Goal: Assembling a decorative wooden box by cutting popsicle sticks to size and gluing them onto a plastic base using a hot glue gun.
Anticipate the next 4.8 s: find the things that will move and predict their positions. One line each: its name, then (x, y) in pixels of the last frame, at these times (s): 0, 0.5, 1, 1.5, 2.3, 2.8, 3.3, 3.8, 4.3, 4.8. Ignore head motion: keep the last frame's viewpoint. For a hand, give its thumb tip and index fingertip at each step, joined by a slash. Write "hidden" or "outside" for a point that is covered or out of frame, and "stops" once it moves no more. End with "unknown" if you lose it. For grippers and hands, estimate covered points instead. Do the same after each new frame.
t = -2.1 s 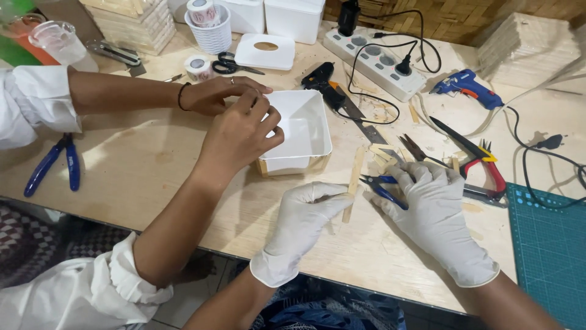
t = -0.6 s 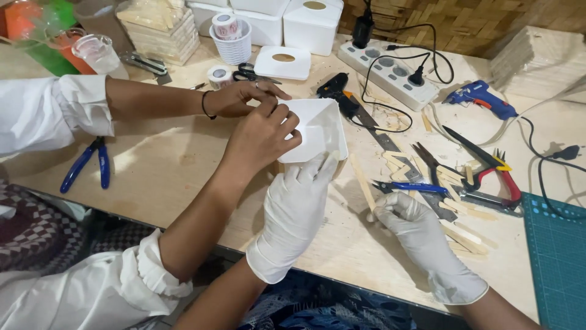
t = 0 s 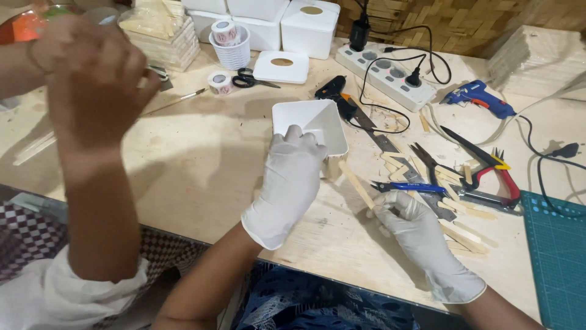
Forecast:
white plastic box partly clad with popsicle sticks: (311, 133) (337, 139) (336, 138) (329, 138) (296, 126) (288, 119) (299, 123) (309, 124) (329, 133) (329, 137)
wooden popsicle stick: (359, 187) (358, 176) (353, 159) (348, 154) (316, 123) (312, 118) (323, 127) (333, 134) (350, 149) (350, 150)
blue-handled flush cutters: (406, 189) (406, 189) (406, 189) (406, 189) (406, 189) (391, 176) (356, 147) (342, 146) (367, 139) (363, 151)
left hand: (320, 155)/(317, 159) (321, 147)/(323, 131) (316, 146)/(326, 133) (329, 153)/(331, 133) (290, 125)/(283, 110) (281, 130)/(280, 110) (294, 139)/(292, 119) (303, 145)/(306, 128) (328, 153)/(323, 134) (327, 152)/(324, 137)
right hand: (372, 209)/(372, 205) (385, 192)/(384, 189) (382, 174)/(383, 168) (382, 164)/(381, 156) (384, 183)/(397, 159) (397, 193)/(422, 185) (402, 149)/(378, 157) (377, 181)/(357, 181) (373, 178)/(370, 168) (371, 180)/(369, 179)

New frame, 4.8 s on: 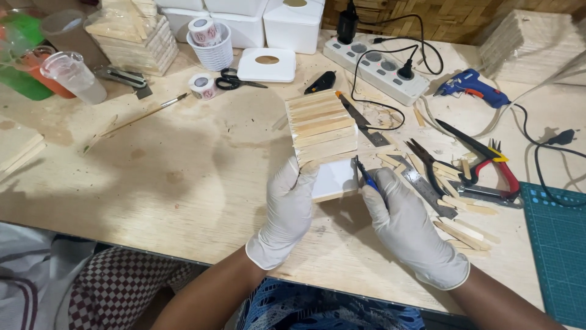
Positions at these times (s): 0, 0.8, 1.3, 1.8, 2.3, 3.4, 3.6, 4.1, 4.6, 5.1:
white plastic box partly clad with popsicle sticks: (323, 143) (321, 142) (280, 122) (273, 132) stops
wooden popsicle stick: (346, 157) (349, 154) (379, 142) (390, 134) (381, 145) (382, 154) (382, 154) (379, 157) (373, 157) (364, 164)
blue-handled flush cutters: (368, 179) (372, 179) (401, 169) (415, 165) (407, 172) (395, 175) stops
left hand: (322, 160)/(317, 143) (324, 163)/(316, 144) (294, 141)/(287, 118) (294, 168)/(298, 157) (355, 148)/(373, 115) (369, 161)/(374, 163) (368, 162)/(373, 162) (372, 163)/(375, 161) (365, 160)/(370, 157) (370, 164)/(373, 159)
right hand: (369, 184)/(367, 182) (367, 178)/(369, 183) (396, 175)/(390, 171) (409, 171)/(403, 165) (400, 170)/(400, 164) (393, 178)/(389, 175) (394, 182)/(393, 179) (395, 181)/(397, 182) (382, 179)/(382, 170) (388, 180)/(389, 179)

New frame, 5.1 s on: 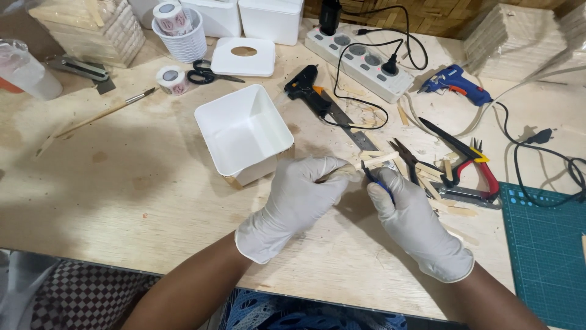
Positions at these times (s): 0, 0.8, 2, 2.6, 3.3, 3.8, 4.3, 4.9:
wooden popsicle stick: (344, 171) (346, 166) (357, 171) (334, 162) (336, 163) (335, 167) stops
blue-handled flush cutters: (376, 181) (379, 170) (401, 176) (358, 201) stops
left hand: (350, 171)/(354, 166) (344, 174)/(350, 165) (356, 167)/(355, 168) (343, 154)/(327, 178) (347, 156)/(319, 186) (347, 161)/(313, 187) (343, 168)/(321, 184) (345, 165)/(315, 188)
right hand: (370, 184)/(371, 182) (378, 166)/(365, 174) (357, 180)/(359, 174) (365, 203)/(349, 212) (363, 203)/(350, 215) (360, 207)/(353, 215) (356, 213)/(351, 214) (356, 212)/(349, 201)

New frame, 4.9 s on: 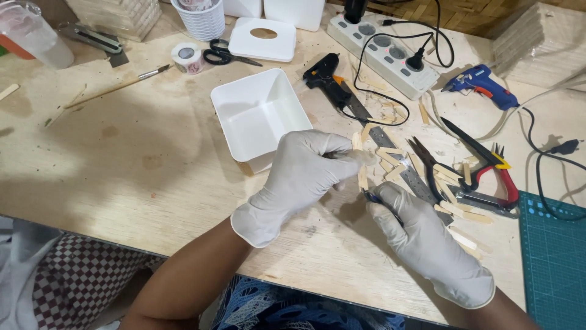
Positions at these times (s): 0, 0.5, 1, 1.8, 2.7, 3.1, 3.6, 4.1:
blue-handled flush cutters: (376, 200) (376, 199) (376, 200) (376, 199) (376, 203) (383, 208) (383, 205) (392, 199)
left hand: (372, 159)/(340, 181) (370, 159)/(342, 182) (365, 160)/(336, 184) (371, 156)/(351, 171) (370, 161)/(332, 181) (367, 167)/(340, 185) (369, 162)/(350, 184) (357, 150)/(343, 164)
right hand: (375, 209)/(367, 197) (376, 208)/(368, 201) (375, 207)/(371, 203) (375, 209)/(369, 201) (374, 210)/(375, 209) (376, 211)/(382, 215) (369, 206)/(375, 206) (375, 203)/(375, 180)

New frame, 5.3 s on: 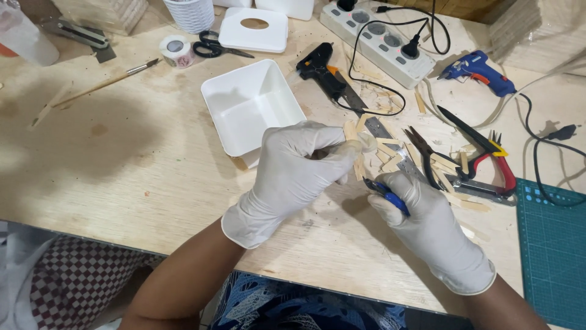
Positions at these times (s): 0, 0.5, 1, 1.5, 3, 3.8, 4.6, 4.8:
wooden popsicle stick: (355, 151) (361, 153) (363, 161) (344, 138) (352, 143) (356, 147) stops
blue-handled flush cutters: (386, 194) (391, 189) (389, 194) (401, 184) (407, 169) (405, 174) (406, 180) (400, 177)
left hand: (356, 145)/(345, 170) (356, 145)/(348, 162) (351, 151)/(342, 165) (347, 137)/(337, 151) (361, 148)/(354, 152) (363, 151)/(356, 158) (358, 148)/(361, 144) (363, 143)/(354, 155)
right hand: (375, 200)/(381, 184) (369, 199)/(374, 182) (379, 195)/(391, 190) (378, 186)/(397, 157) (385, 186)/(385, 167) (383, 187)/(386, 177) (386, 196)/(386, 180) (373, 195)/(362, 189)

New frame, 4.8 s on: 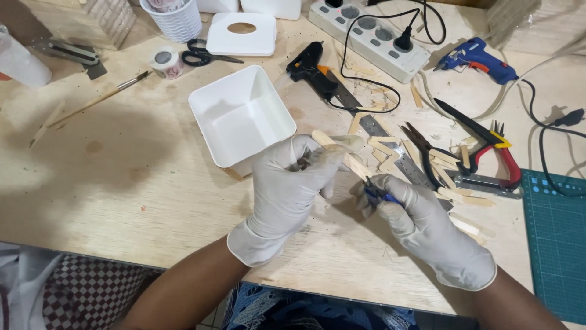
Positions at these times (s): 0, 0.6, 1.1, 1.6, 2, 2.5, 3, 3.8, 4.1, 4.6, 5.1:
wooden popsicle stick: (342, 155) (338, 153) (367, 175) (395, 188) (393, 201) (388, 209) (383, 203) (358, 156) (305, 143) (257, 223) (274, 234)
blue-handled flush cutters: (378, 193) (369, 177) (381, 177) stops
black hot glue gun with orange trigger: (309, 68) (309, 68) (309, 68) (309, 68) (309, 68) (309, 68) (309, 68) (309, 68) (309, 68) (309, 68) (318, 48)
left hand: (351, 149)/(343, 162) (341, 156)/(334, 149) (378, 178)/(367, 158) (386, 186)/(393, 176) (397, 200)/(396, 196) (390, 196)/(393, 203) (384, 205)/(386, 198) (357, 158)/(365, 151) (302, 154)/(313, 141) (251, 230)/(268, 214) (268, 233)/(274, 233)
right hand: (367, 201)/(357, 194) (358, 192)/(374, 161) (389, 184)/(395, 176) (398, 187)/(400, 184) (392, 200)/(397, 200) (389, 212)/(393, 214) (392, 200)/(400, 204) (427, 147)/(439, 129) (409, 155)/(414, 144) (308, 98)/(328, 73) (328, 71)/(336, 59)

